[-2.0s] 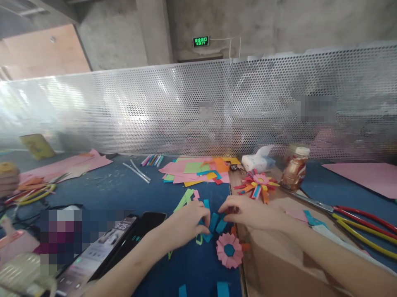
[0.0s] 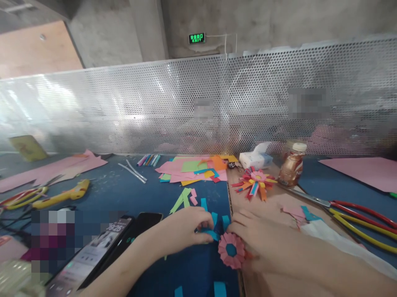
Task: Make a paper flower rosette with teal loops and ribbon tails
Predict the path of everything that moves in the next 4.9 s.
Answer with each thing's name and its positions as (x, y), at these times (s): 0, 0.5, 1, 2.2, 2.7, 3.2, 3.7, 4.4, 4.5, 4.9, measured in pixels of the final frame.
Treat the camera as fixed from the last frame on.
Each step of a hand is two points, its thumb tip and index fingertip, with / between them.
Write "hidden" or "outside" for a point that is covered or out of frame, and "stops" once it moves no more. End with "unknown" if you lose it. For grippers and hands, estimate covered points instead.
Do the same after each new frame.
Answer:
pink paper rosette with teal center: hidden (231, 253) (222, 247) stops
teal paper loop: (211, 235) (211, 237) (214, 226) (217, 225) (218, 222) (220, 217) (220, 217) (221, 224) (221, 228) (201, 221)
light green paper loop: (200, 240) (200, 240) (200, 240) (200, 240) (200, 240) (201, 240) (186, 241) stops
left hand: (214, 240)/(212, 232) (205, 238)/(210, 233) (207, 222)/(210, 214) (224, 214)/(223, 208) (225, 213)/(228, 210) (203, 252)/(202, 238) (200, 238)/(195, 230) (220, 230)/(227, 213) (220, 231)/(227, 220) (199, 219)/(204, 215)

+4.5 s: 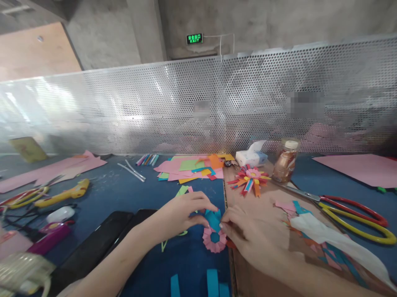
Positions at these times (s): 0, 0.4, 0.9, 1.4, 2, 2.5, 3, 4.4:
teal paper loop: (213, 220) (195, 215) (195, 221) (195, 221) (195, 221) (195, 221) (195, 221) (200, 228)
left hand: (212, 222)/(220, 212) (194, 212)/(199, 209) (197, 207)/(206, 202) (194, 211)/(217, 209) (201, 214)/(206, 215) (199, 214)/(207, 216) (187, 211)/(204, 207) (198, 237)/(201, 227)

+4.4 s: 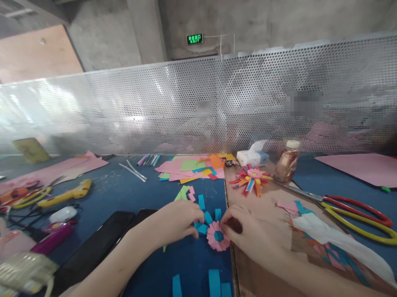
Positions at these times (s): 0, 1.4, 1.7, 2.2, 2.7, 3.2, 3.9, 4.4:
pink paper rosette with teal center: (218, 236) (216, 238) (213, 242) stops
teal paper loop: (201, 229) (198, 228) (194, 231) (193, 230) (193, 236) stops
teal paper loop: (208, 218) (205, 222) (201, 224) (200, 223) (200, 222) (202, 221) stops
left hand: (200, 237)/(203, 227) (205, 244)/(212, 219) (199, 245)/(207, 224) (205, 252)/(213, 210) (198, 215)/(205, 212) (199, 220)/(207, 222) (198, 221)/(209, 221) (206, 220)/(207, 221)
right hand: (229, 226)/(224, 229) (225, 227)/(221, 230) (221, 231)/(218, 234) (219, 229)/(217, 232) (219, 226)/(218, 231) (221, 218)/(216, 223) (223, 217)/(212, 218) (226, 213)/(216, 211)

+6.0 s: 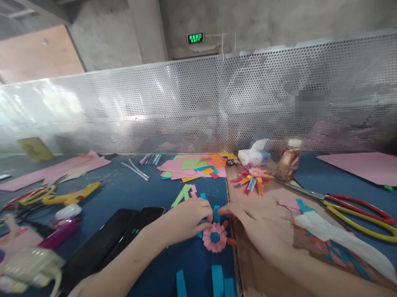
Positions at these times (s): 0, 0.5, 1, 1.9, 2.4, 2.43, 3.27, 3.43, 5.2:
left hand: (213, 224)/(210, 226) (214, 222)/(208, 227) (213, 222)/(209, 225) (199, 214)/(205, 216) (201, 215)/(207, 216) (201, 215)/(207, 216) (197, 237)/(198, 225) (198, 235)/(198, 226) (202, 240)/(198, 225)
right hand: (230, 202)/(220, 210) (231, 208)/(221, 214) (230, 204)/(221, 216) (232, 205)/(223, 213) (232, 203)/(222, 206) (232, 204)/(221, 205) (231, 208)/(220, 212) (230, 208)/(220, 209) (225, 279)/(229, 287)

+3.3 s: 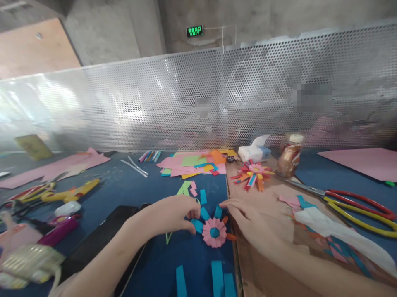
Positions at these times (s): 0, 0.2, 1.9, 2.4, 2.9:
teal paper loop: (181, 280) (181, 280) (181, 280) (180, 274) (235, 218)
left hand: (197, 233)/(198, 222) (198, 232)/(198, 222) (201, 236)/(198, 222) (203, 230)/(198, 223) (209, 226)/(205, 218)
right hand: (231, 204)/(220, 208) (230, 204)/(220, 206) (225, 274)/(229, 282) (186, 277)/(190, 264) (245, 217)/(246, 220)

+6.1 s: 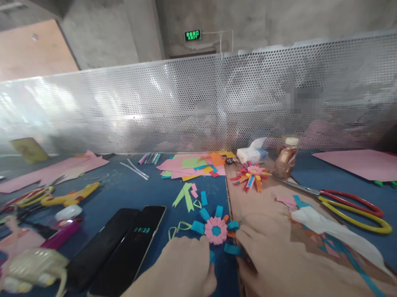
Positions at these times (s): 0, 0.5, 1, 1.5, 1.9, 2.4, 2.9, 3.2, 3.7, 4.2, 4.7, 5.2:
teal paper loop: (212, 257) (202, 245) (201, 254) (200, 250) (198, 244) stops
left hand: (209, 262)/(203, 256) (209, 250)/(193, 248) (194, 247)/(209, 248) (190, 242)/(199, 243) (192, 247)/(192, 240) (197, 247)/(193, 240) (199, 248)/(195, 239) (200, 248)/(194, 238) (202, 242)/(193, 234) (195, 227)/(196, 225) (197, 227)/(195, 228) (197, 229)/(194, 229)

